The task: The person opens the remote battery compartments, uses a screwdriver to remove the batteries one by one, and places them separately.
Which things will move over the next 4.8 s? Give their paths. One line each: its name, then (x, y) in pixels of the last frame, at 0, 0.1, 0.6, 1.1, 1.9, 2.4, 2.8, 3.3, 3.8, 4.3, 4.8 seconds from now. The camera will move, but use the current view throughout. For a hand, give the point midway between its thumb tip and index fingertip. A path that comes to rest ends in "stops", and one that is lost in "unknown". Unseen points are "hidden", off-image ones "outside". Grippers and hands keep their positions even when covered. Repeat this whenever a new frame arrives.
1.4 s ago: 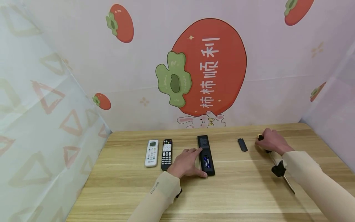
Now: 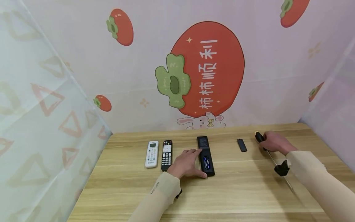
black and yellow screwdriver: (270, 156) (269, 155) (260, 147) (247, 137) (238, 129) (229, 129) (226, 128) (224, 131) (220, 134) (218, 136) (218, 136)
right hand: (261, 145) (260, 143) (250, 133) (242, 123) (236, 116) (228, 118) (226, 117) (225, 119) (221, 121) (219, 123) (218, 124)

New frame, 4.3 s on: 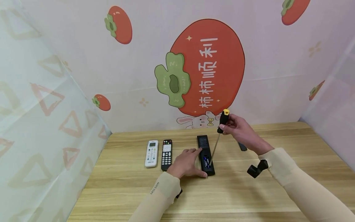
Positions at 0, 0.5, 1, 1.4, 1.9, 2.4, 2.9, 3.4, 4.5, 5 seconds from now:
black and yellow screwdriver: (219, 135) (218, 136) (218, 136) (219, 136) (218, 136) (220, 138) (221, 139) (222, 141) (216, 145) (216, 146)
right hand: (219, 123) (218, 124) (217, 123) (217, 123) (216, 124) (217, 126) (218, 132) (218, 137) (211, 145) (211, 146)

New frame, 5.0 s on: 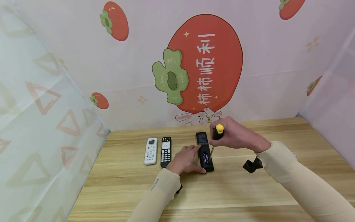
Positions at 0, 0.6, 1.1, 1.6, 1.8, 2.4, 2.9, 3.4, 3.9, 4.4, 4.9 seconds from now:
black and yellow screwdriver: (215, 142) (213, 142) (216, 147) (216, 142) (216, 141) (214, 144) (213, 136) (210, 135) (210, 139) (213, 152) (215, 152)
right hand: (210, 143) (207, 146) (209, 152) (210, 144) (210, 143) (208, 147) (208, 137) (203, 138) (204, 144) (207, 157) (209, 159)

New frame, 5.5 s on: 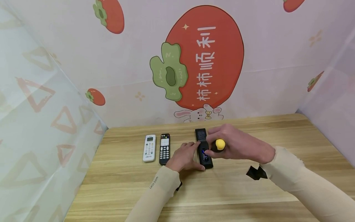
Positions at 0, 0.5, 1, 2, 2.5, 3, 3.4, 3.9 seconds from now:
black and yellow screwdriver: (216, 147) (218, 140) (221, 138) (223, 140) (221, 140) (219, 135) stops
small blue battery: (206, 155) (206, 152) (219, 159) hidden hidden hidden hidden hidden
right hand: (209, 155) (213, 145) (216, 144) (217, 145) (215, 145) (212, 140) stops

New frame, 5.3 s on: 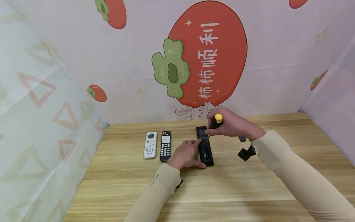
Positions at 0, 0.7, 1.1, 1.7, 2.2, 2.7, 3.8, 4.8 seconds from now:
right hand: (206, 133) (206, 127) (207, 119) (210, 118) stops

